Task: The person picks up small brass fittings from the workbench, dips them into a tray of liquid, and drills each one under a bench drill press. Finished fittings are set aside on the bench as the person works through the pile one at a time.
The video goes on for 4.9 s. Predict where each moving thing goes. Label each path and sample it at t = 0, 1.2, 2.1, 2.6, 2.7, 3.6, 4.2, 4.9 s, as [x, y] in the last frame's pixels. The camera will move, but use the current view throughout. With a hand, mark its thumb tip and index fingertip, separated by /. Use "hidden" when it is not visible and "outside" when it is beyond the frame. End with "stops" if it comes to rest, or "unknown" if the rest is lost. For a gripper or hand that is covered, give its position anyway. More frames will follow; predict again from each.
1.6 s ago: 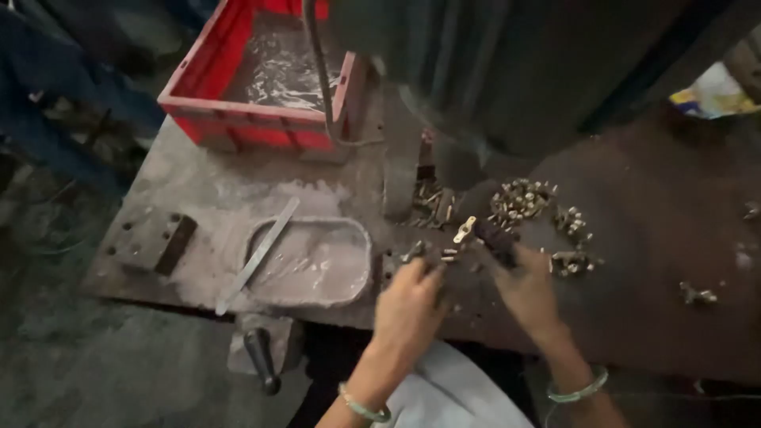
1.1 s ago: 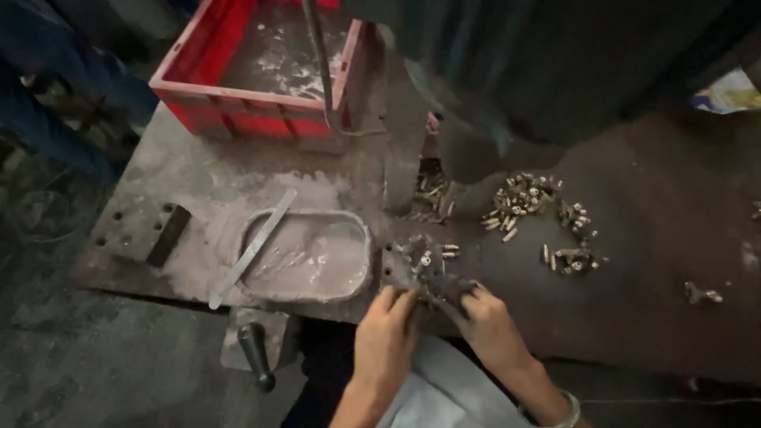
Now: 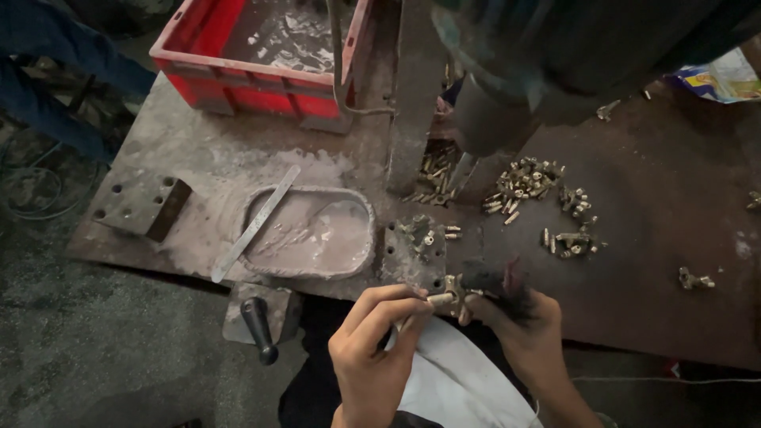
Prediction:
brass valve fitting with flange: [459, 298] [403, 274] [444, 206] [459, 180] stops
small brass pin: [439, 300] [380, 257] hidden hidden hidden hidden hidden hidden
left hand: [425, 311]/[420, 303] [365, 260]/[372, 247] [445, 227]/[439, 204] [457, 194]/[450, 180] [462, 192]/[448, 180] [452, 203]/[457, 173] [450, 206]/[456, 172] [459, 204]/[458, 174]
right hand: [475, 303]/[472, 295] [430, 281]/[431, 274] [545, 200]/[558, 173] [510, 101]/[540, 67] [508, 101]/[535, 71] [523, 102]/[537, 79] [532, 94]/[546, 76] [527, 95]/[545, 68]

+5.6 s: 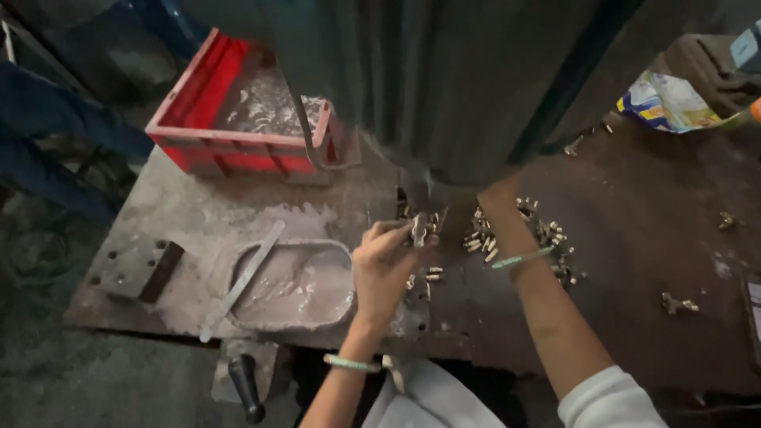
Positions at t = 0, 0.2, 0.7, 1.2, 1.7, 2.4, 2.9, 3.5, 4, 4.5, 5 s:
brass valve fitting with flange: [420, 229] [419, 229] [417, 229] [409, 271] [419, 333] [413, 242] [415, 233] [413, 289] [409, 289] [408, 268] [424, 229]
left hand: [420, 253]/[413, 226] [414, 253]/[411, 226] [418, 246]/[414, 220] [407, 286]/[406, 264] [419, 335]/[408, 321] [404, 293]/[390, 258] [359, 263]/[329, 225] [400, 303]/[396, 294] [352, 285]/[349, 266] [412, 279]/[389, 251] [427, 249]/[418, 230]
right hand: [490, 144]/[494, 119] [486, 144]/[495, 119] [485, 146]/[499, 121] [485, 143]/[495, 120] [432, 366]/[429, 339] [418, 261]/[413, 253] [421, 259]/[413, 249] [430, 320]/[431, 305] [438, 316]/[426, 298] [426, 290]/[428, 269] [451, 291]/[453, 279]

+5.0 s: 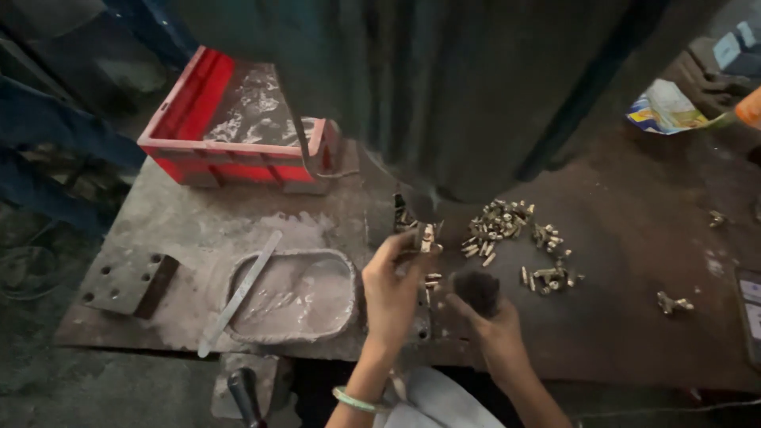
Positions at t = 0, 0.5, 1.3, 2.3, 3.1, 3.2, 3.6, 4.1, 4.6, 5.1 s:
left hand: [430, 260]/[421, 241] [419, 263]/[411, 241] [424, 259]/[412, 245] [423, 259]/[416, 234] [422, 262]/[416, 238] [424, 260]/[420, 233] [416, 263]/[413, 238] [415, 265]/[417, 237] [417, 263]/[414, 238] [420, 260]/[421, 235]
right hand: [454, 300]/[455, 287] [481, 297]/[482, 284] [466, 166]/[486, 137] [468, 154]/[488, 126] [471, 151]/[489, 122] [464, 154]/[487, 123] [471, 150]/[487, 123] [467, 158]/[485, 135] stops

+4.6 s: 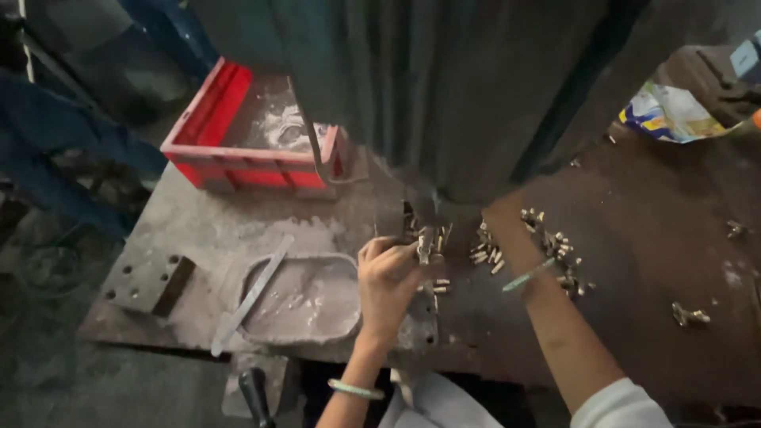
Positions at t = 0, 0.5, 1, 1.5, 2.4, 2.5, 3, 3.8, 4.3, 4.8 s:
brass valve fitting with flange: [424, 245] [424, 238] [429, 241] [427, 241] [427, 239] [428, 240] [436, 323] [430, 251] [455, 277] [275, 146]
left hand: [424, 265]/[422, 241] [428, 262]/[429, 238] [435, 261]/[419, 241] [426, 261]/[416, 237] [428, 256]/[414, 243] [432, 254]/[419, 235] [439, 334]/[425, 316] [382, 290]/[365, 257] [413, 307]/[418, 296] [298, 258]/[295, 233]
right hand: [482, 164]/[496, 140] [479, 168]/[496, 142] [507, 228]/[523, 202] [520, 240]/[537, 216] [486, 173]/[505, 148] [487, 173]/[506, 149] [440, 362]/[443, 336] [435, 269]/[428, 260] [460, 304]/[456, 290] [553, 302]/[559, 291]

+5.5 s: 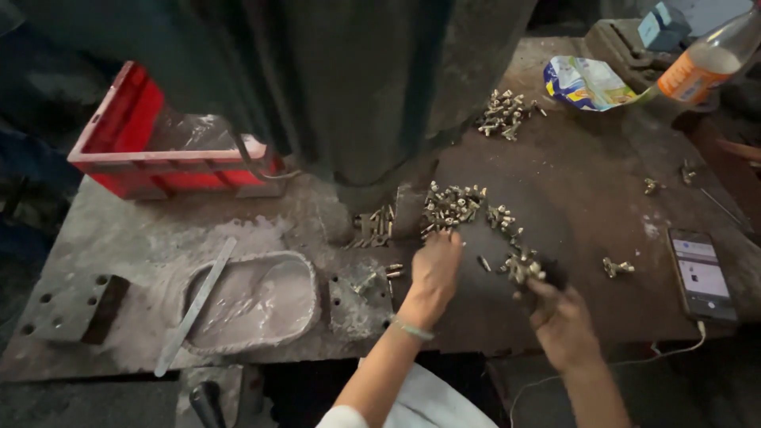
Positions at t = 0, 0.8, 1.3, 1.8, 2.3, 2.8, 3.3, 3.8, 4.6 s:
brass valve fitting with flange: [521, 267] [377, 301] [355, 323] [331, 296] [361, 238] [368, 234] [349, 239] [360, 234] [364, 225]
small brass pin: hidden [281, 307] [290, 304] [311, 297] hidden hidden hidden hidden hidden
left hand: [447, 263]/[453, 244] [282, 315]/[282, 301] [277, 309]/[284, 299] [309, 310]/[311, 294] [324, 327]/[318, 301] [362, 378]/[363, 357] [447, 231]/[446, 229] [443, 270]/[446, 263] [379, 333]/[389, 306]
right hand: [540, 283]/[534, 271] [392, 308]/[366, 312] [365, 317]/[353, 325] [348, 312]/[354, 304] [362, 261]/[355, 251] [369, 250]/[364, 253] [362, 262]/[370, 247] [364, 252]/[364, 239] [382, 241]/[369, 226]

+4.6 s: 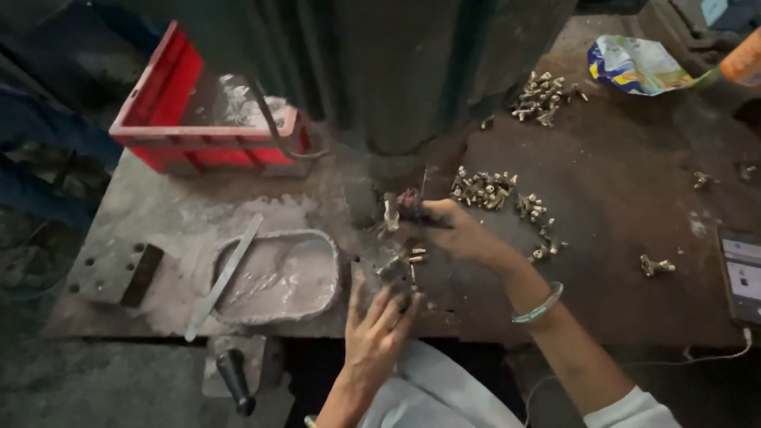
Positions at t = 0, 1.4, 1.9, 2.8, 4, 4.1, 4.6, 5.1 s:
brass valve fitting with flange: [391, 214] [388, 229] [387, 227] [392, 225] [275, 200] [188, 106] hidden hidden
brass valve fitting with flange: hidden [386, 294] [386, 294] [386, 294] [383, 292] [395, 288] [387, 230] [384, 219]
small brass pin: hidden [317, 297] [370, 313] hidden hidden hidden hidden hidden
left hand: [404, 321]/[414, 295] [309, 297]/[314, 287] [363, 334]/[357, 323] [370, 276]/[369, 262] [256, 252]/[256, 234] [263, 252]/[257, 223] [381, 243]/[362, 217] [479, 308]/[480, 294]
right hand: [409, 231]/[396, 215] [394, 243]/[389, 238] [394, 241]/[388, 237] [396, 239]/[389, 234] [419, 320]/[406, 309] [422, 310]/[409, 304] [394, 251]/[388, 236] [388, 235]/[384, 235]

